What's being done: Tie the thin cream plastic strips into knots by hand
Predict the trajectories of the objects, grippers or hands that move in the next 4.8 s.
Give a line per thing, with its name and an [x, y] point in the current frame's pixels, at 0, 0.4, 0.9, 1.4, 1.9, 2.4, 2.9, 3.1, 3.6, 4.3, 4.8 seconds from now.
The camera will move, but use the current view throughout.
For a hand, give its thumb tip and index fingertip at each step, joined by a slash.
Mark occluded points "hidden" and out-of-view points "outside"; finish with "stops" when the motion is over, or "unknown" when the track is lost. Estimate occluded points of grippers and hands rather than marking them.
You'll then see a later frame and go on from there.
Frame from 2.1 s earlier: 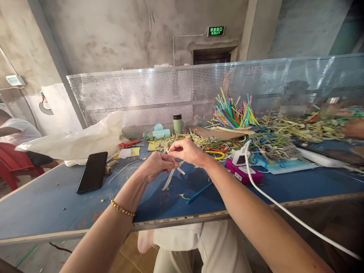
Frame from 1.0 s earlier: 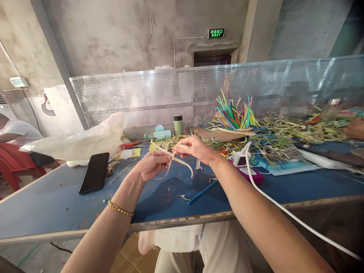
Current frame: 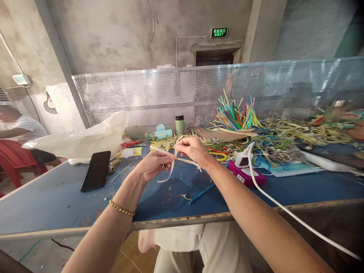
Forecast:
left hand: [177, 157]/[175, 162] [173, 153]/[173, 156] [174, 153]/[170, 159] [175, 153]/[171, 161] [176, 154]/[172, 160] [177, 155]/[173, 160] [172, 152]/[171, 154] [172, 151]/[172, 154] [172, 154]/[172, 156] [179, 158]/[177, 161] [177, 157]/[176, 160]
right hand: [174, 146]/[177, 151] [168, 155]/[175, 158] [171, 154]/[175, 158] [168, 154]/[172, 158] [169, 150]/[174, 153] [170, 149]/[176, 153] [167, 154]/[173, 157] [166, 158]/[174, 160] [166, 160]/[172, 163] [173, 150]/[175, 153] [170, 149]/[171, 151]

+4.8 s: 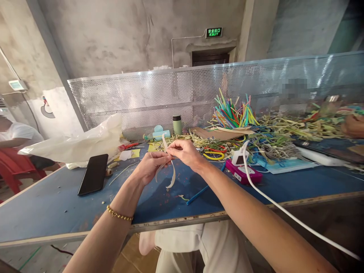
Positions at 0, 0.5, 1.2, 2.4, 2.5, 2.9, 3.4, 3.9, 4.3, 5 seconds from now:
thin cream plastic strips: [169, 156] [169, 156] [168, 157] [166, 153] [165, 152] [165, 152] [168, 152] [166, 150] [166, 150] [170, 156]
left hand: [173, 158]/[172, 161] [175, 161]/[172, 163] [170, 155]/[167, 161] [167, 151]/[166, 154] [166, 151]/[165, 155] [167, 150]/[166, 153] [169, 151]/[167, 153] [168, 151]/[166, 155] [168, 151]/[166, 154] [172, 152]/[171, 157]
right hand: [166, 150]/[168, 152] [166, 151]/[169, 154] [169, 150]/[175, 158] [165, 155]/[169, 161] [165, 156]/[170, 161] [169, 144]/[168, 149] [168, 152]/[170, 153] stops

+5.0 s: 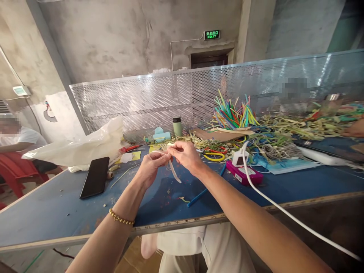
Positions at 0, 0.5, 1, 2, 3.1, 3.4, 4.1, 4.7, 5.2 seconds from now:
left hand: [171, 155]/[171, 159] [171, 158]/[170, 159] [172, 157]/[175, 161] [175, 161]/[173, 166] [173, 162]/[173, 165] [171, 159]/[173, 162] [167, 158]/[168, 161] [165, 155]/[166, 157] [170, 158]/[171, 159]
right hand: [167, 148]/[170, 154] [168, 150]/[172, 156] [170, 148]/[173, 153] [175, 144]/[175, 147] [173, 142]/[175, 149] [168, 152]/[174, 159] [166, 158]/[173, 162] [172, 148]/[174, 153] [169, 160]/[170, 162]

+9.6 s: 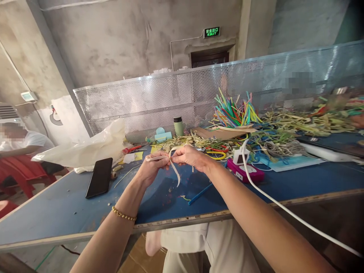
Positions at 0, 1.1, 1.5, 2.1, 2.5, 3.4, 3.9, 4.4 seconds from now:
thin cream plastic strips: [170, 158] [173, 163] [173, 159] [170, 159] [171, 160] [171, 162] [173, 170] [174, 174]
left hand: [171, 159]/[170, 160] [175, 161]/[170, 163] [173, 161]/[173, 162] [172, 160]/[169, 159] [172, 161]/[171, 161] [171, 164]/[170, 167] [172, 172]/[169, 173] [177, 175]/[173, 172]
right hand: [171, 160]/[173, 163] [169, 159]/[176, 163] [172, 155]/[180, 161] [172, 155]/[175, 160] [171, 154]/[175, 159] [171, 153]/[165, 155] [167, 160]/[161, 160] [160, 172]/[156, 168]

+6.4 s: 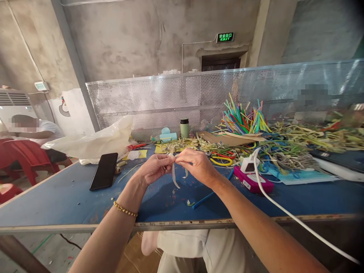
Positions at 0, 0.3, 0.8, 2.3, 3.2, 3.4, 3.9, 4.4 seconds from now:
left hand: [177, 159]/[174, 163] [176, 159]/[172, 162] [178, 161]/[175, 164] [176, 161]/[174, 163] [180, 164]/[176, 168] [179, 164]/[176, 168] [180, 165]/[176, 170] [172, 164]/[170, 167]
right hand: [178, 162]/[174, 164] [188, 158]/[177, 156] [179, 154]/[179, 152] [178, 160]/[178, 165] [178, 162]/[177, 164] [179, 162]/[178, 164] [180, 163]/[179, 165] [177, 164]/[172, 169]

